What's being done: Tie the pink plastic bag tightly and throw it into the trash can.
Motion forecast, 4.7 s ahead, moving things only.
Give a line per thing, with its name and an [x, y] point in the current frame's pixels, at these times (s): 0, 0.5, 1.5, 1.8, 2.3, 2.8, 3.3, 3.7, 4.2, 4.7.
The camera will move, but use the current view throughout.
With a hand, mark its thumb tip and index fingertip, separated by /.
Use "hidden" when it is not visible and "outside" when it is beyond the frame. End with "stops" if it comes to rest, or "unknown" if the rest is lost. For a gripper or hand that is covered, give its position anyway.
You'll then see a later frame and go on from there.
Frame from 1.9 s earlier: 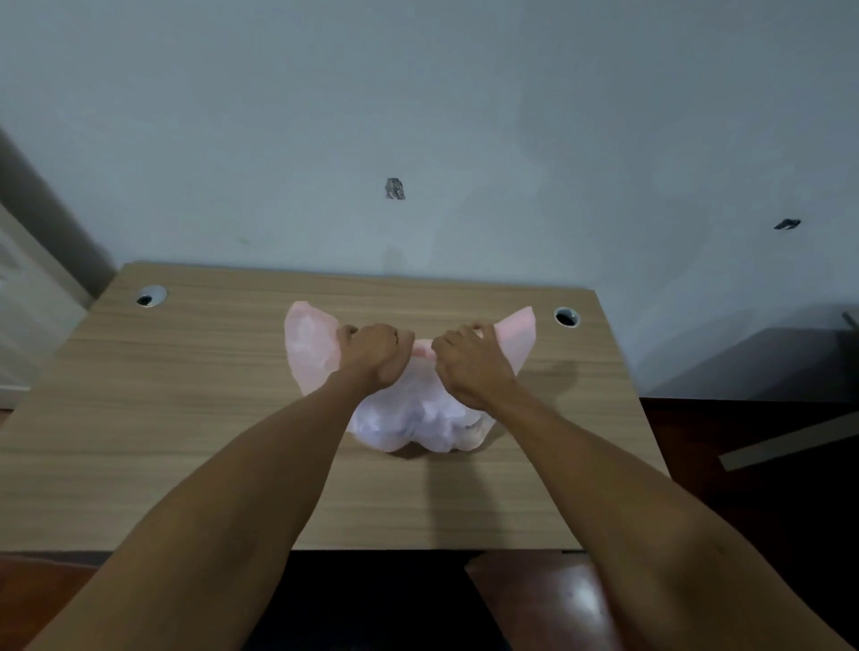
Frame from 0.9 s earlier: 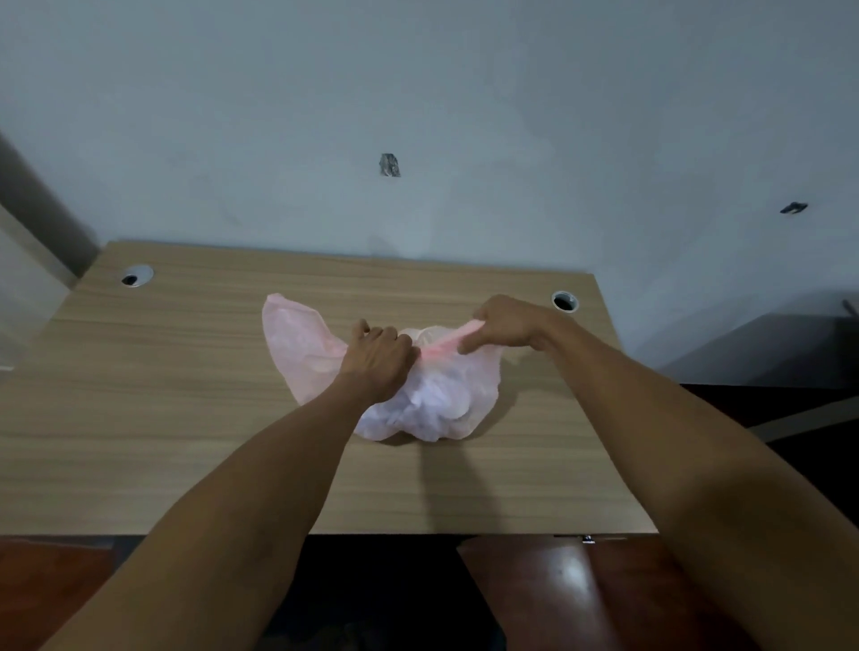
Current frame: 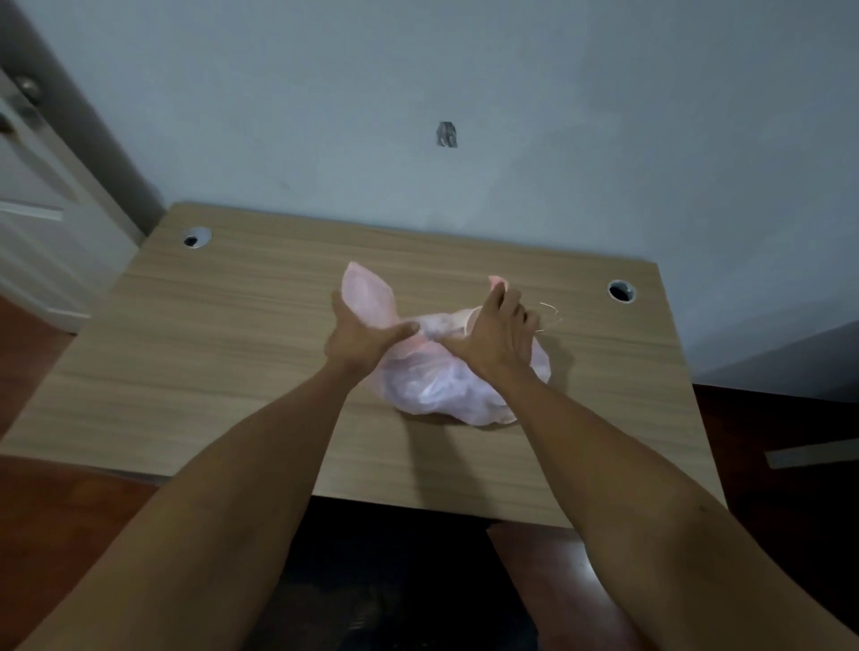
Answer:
pink plastic bag: [446, 365] [443, 375] [452, 375] [454, 381] [453, 354] [443, 338] [428, 371] [440, 356] [454, 343] [454, 356]
left hand: [416, 322]/[339, 294] [444, 300]/[448, 314] [438, 269]/[447, 290] [440, 277]/[450, 296] [447, 274]/[459, 293] [435, 276]/[440, 289] [441, 296]/[439, 310] [397, 313]/[382, 330] [445, 272]/[432, 292] [452, 288]/[459, 289]
right hand: [430, 335]/[504, 289] [458, 335]/[459, 322] [450, 312]/[453, 283] [456, 287]/[465, 299] [462, 274]/[479, 267] [447, 312]/[457, 273] [459, 299]/[457, 301] [499, 323]/[502, 338] [469, 288]/[473, 291] [474, 299]/[476, 295]

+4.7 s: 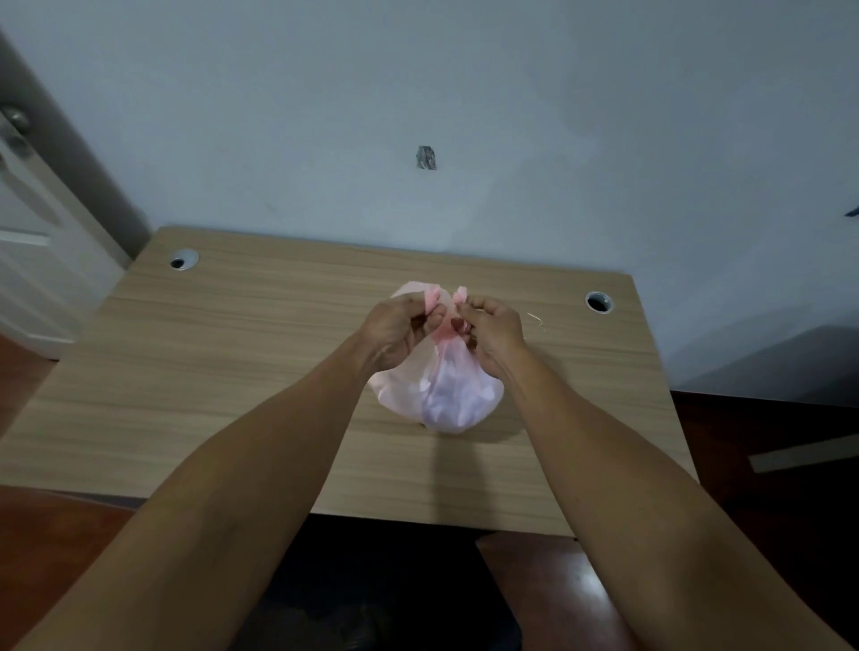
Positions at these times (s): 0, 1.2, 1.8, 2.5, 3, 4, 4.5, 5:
pink plastic bag: [438, 368] [460, 389] [445, 382] [450, 369] [425, 380] [409, 370] [407, 369] [379, 342]
left hand: [433, 302]/[440, 303] [441, 316]/[428, 327] [436, 317]/[436, 338] [442, 326]/[436, 330] [423, 323]/[404, 325] [387, 331]/[369, 341] [376, 333]/[345, 339] [342, 310]/[336, 320]
right hand: [455, 312]/[457, 308] [470, 300]/[473, 305] [458, 309]/[460, 318] [467, 327]/[464, 323] [455, 336]/[452, 325] [461, 339]/[463, 347] [444, 342]/[458, 335] [426, 319]/[444, 305]

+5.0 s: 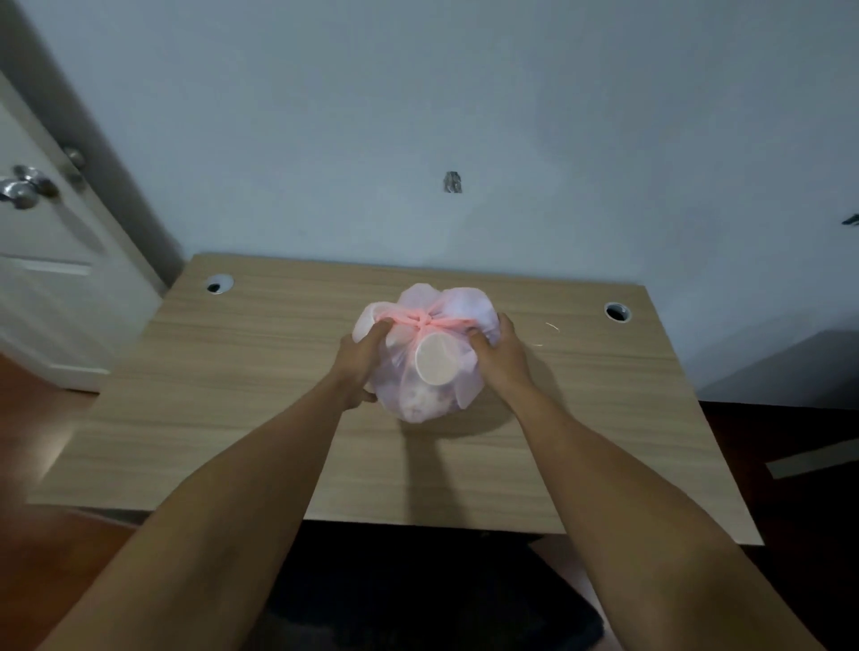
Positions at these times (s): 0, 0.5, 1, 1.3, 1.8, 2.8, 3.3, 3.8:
pink plastic bag: [427, 352] [338, 346] [74, 467] outside hidden hidden outside outside
left hand: [394, 321]/[384, 332] [284, 324]/[281, 329] outside outside unknown
right hand: [471, 329]/[485, 316] [389, 315]/[407, 289] [133, 399]/[165, 346] outside unknown

